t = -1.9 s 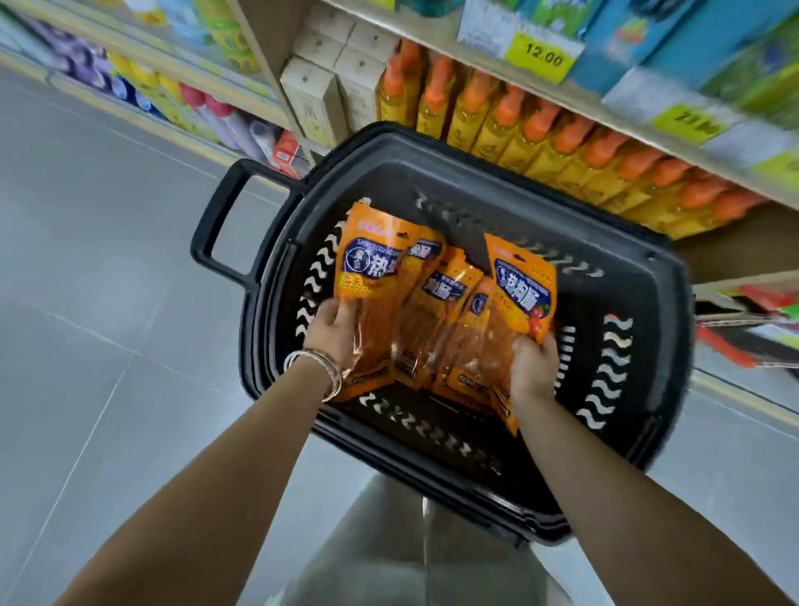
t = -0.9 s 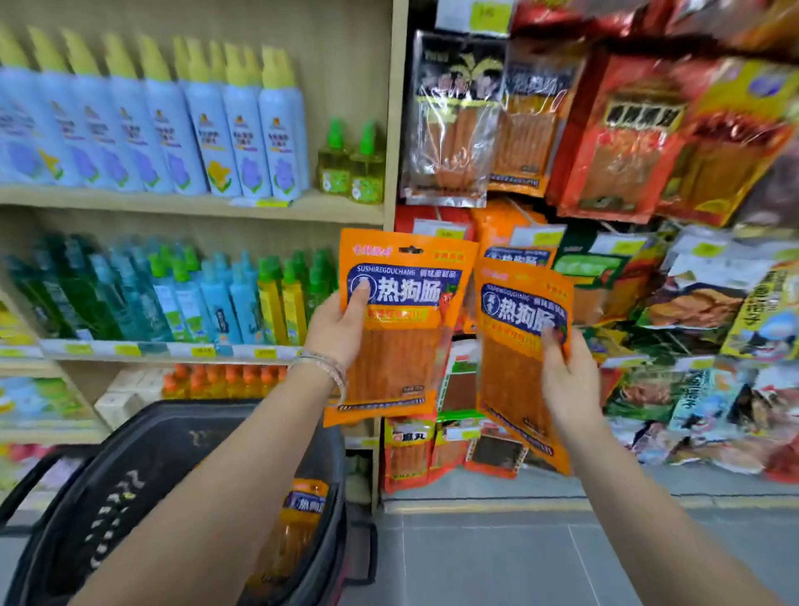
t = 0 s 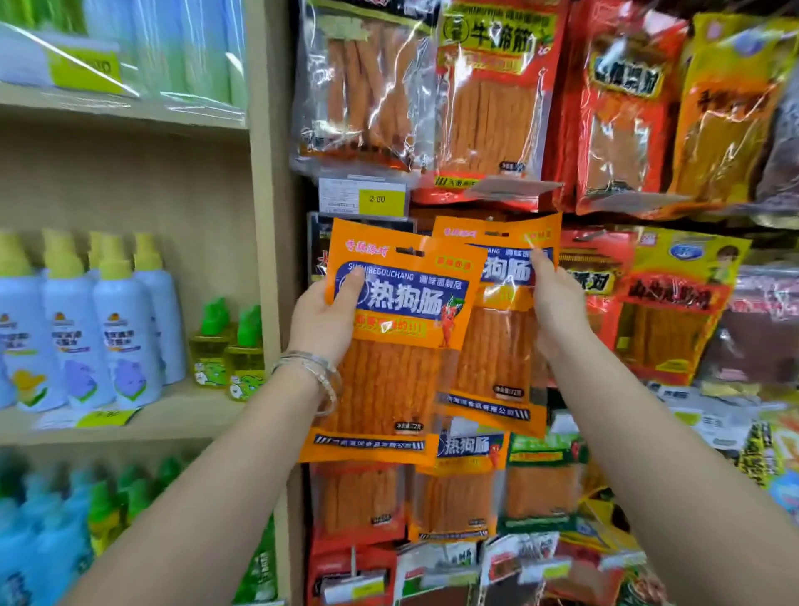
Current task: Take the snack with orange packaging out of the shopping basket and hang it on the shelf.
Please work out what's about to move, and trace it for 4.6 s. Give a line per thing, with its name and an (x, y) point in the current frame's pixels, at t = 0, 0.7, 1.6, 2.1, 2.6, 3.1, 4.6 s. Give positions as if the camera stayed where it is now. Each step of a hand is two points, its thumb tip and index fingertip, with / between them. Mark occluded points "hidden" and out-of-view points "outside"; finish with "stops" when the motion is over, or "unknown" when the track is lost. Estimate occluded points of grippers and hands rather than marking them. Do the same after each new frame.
orange snack packet: (390, 340) (431, 328) (508, 300) (481, 295) (462, 287) stops
orange snack packet: (497, 321) (492, 286) hidden hidden hidden hidden hidden
left hand: (358, 265)/(367, 290) (391, 260)/(397, 277) (484, 240)/(467, 168) (471, 325)/(454, 267) (451, 343)/(434, 288) (432, 422)/(436, 407) outside
right hand: (532, 247)/(517, 267) (497, 257)/(514, 249) (525, 221)/(537, 245) (502, 281)/(532, 237) (488, 287)/(473, 259) (460, 402)/(454, 382) outside

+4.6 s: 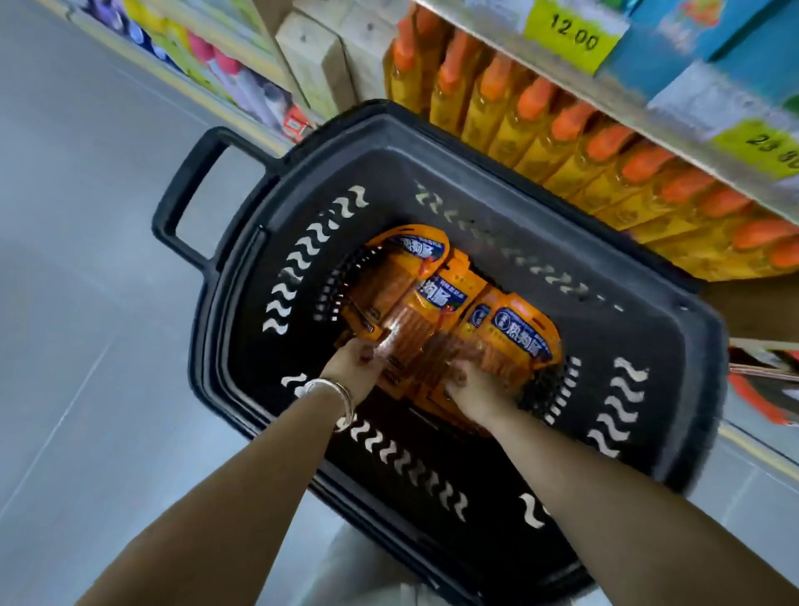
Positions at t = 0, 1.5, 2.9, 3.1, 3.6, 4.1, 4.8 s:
orange snack packet: (422, 319) (350, 295) (489, 424) outside hidden hidden hidden
orange snack packet: hidden (429, 331) (681, 576) outside hidden hidden hidden
left hand: (381, 357)/(379, 347) (328, 302)/(325, 295) (490, 448)/(450, 458) outside unknown
right hand: (442, 379)/(450, 361) (442, 335)/(443, 326) (739, 602)/(715, 574) outside unknown

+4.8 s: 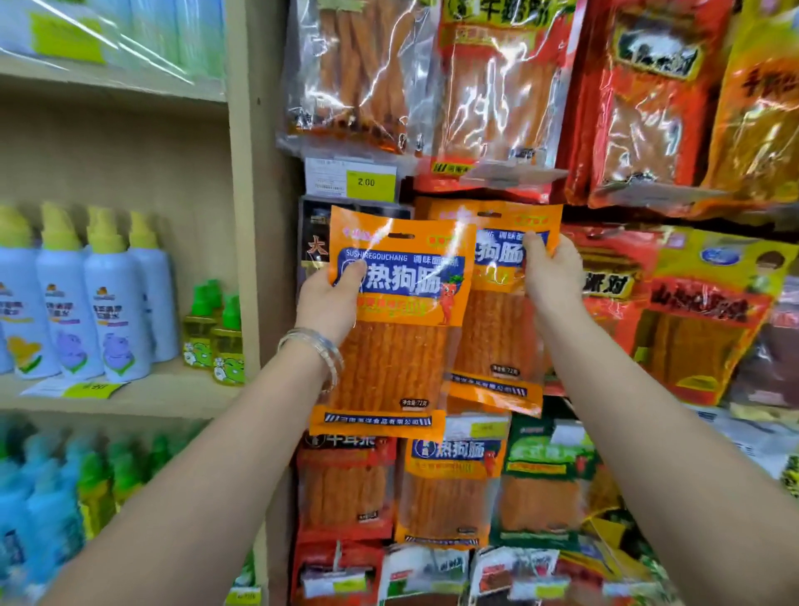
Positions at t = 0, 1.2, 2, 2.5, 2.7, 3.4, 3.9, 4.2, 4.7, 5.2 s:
orange snack packet: (393, 322) (501, 313) (480, 291) (460, 280) (460, 276) (423, 334) stops
left hand: (357, 258)/(363, 275) (474, 231)/(459, 161) (465, 345)/(456, 285) (453, 327)/(437, 278) (453, 323)/(438, 284) outside outside outside outside outside
right hand: (531, 230)/(521, 245) (535, 216)/(532, 233) (499, 302)/(503, 266) (482, 293)/(472, 256) (490, 289)/(472, 254) outside outside outside outside outside

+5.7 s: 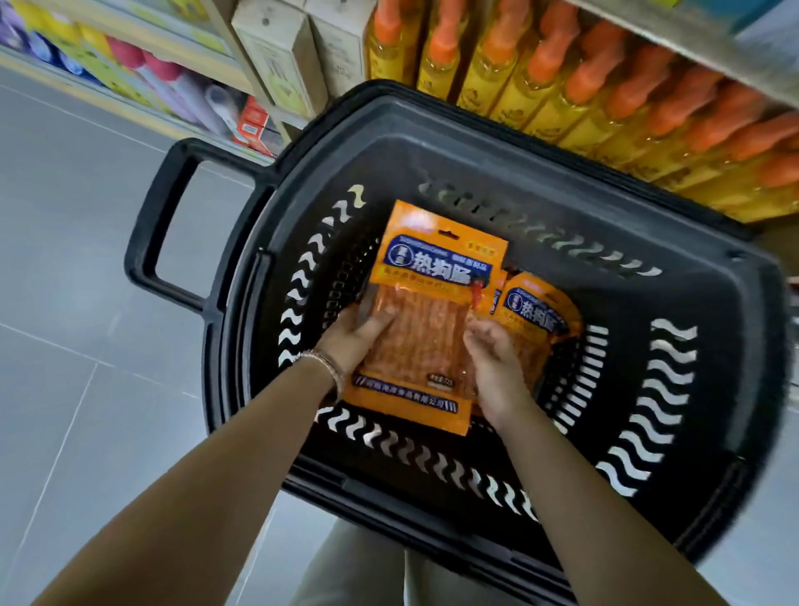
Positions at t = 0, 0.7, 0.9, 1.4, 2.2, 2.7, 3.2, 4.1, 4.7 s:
orange snack packet: (424, 315) (357, 296) (366, 295) (443, 317) hidden hidden hidden hidden hidden
orange snack packet: hidden (423, 301) (446, 308) (588, 358) hidden hidden hidden hidden hidden
left hand: (397, 306)/(383, 312) (341, 305)/(341, 298) (350, 312)/(347, 301) (443, 295)/(437, 310) unknown
right hand: (464, 328)/(462, 324) (424, 306)/(429, 308) (451, 327)/(459, 326) (617, 364)/(607, 369) unknown

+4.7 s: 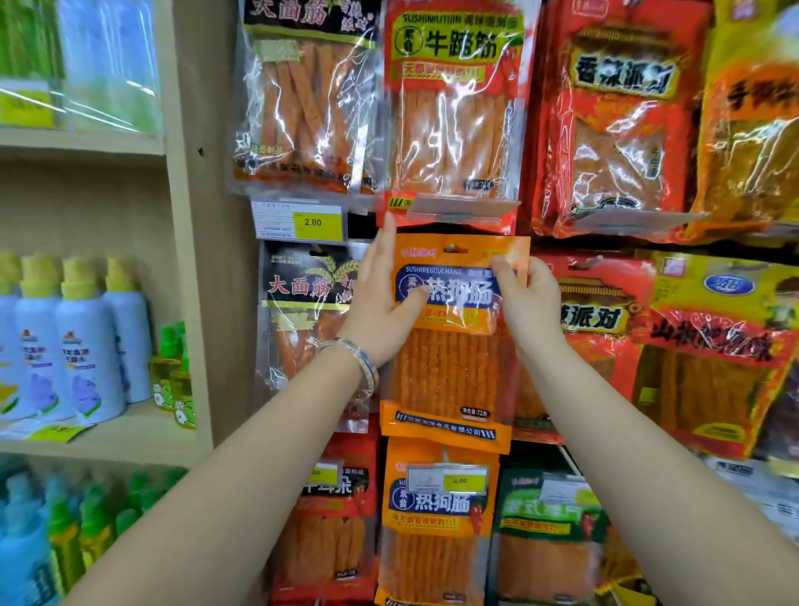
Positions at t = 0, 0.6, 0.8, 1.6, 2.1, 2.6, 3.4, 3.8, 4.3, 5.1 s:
orange snack packet: (453, 340) (441, 324) (434, 317) (385, 330) stops
left hand: (425, 282)/(391, 210) (430, 396)/(420, 333) (428, 380)/(418, 319) (361, 536)/(379, 514) outside outside outside outside outside outside
right hand: (496, 255)/(494, 273) (469, 366)/(467, 327) (466, 346)/(455, 310) (446, 512)/(447, 490) outside outside outside outside outside outside

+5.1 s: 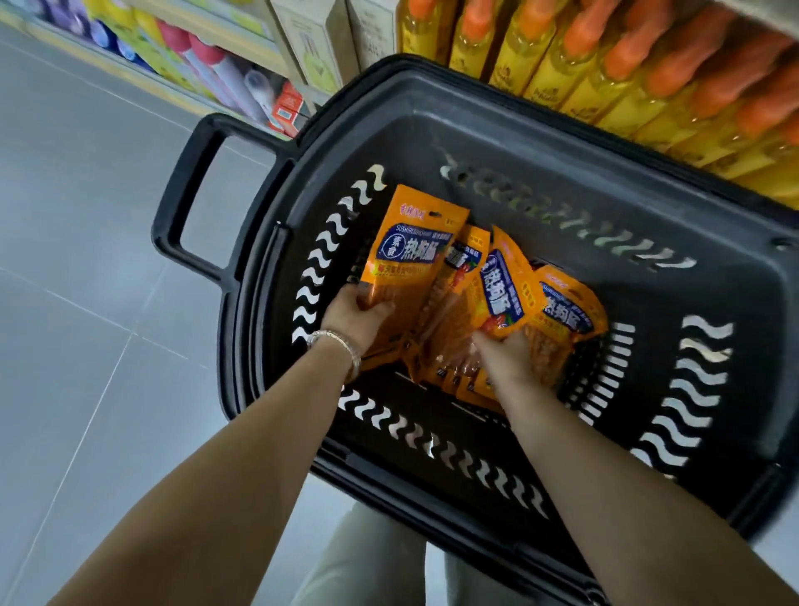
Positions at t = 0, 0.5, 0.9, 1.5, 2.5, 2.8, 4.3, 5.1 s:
orange snack packet: (403, 272) (530, 360) hidden hidden hidden hidden hidden hidden
orange snack packet: (484, 300) (682, 429) hidden hidden hidden hidden hidden hidden
left hand: (391, 298)/(375, 291) (484, 361)/(466, 356) unknown
right hand: (473, 334)/(484, 326) (760, 417)/(716, 427) unknown

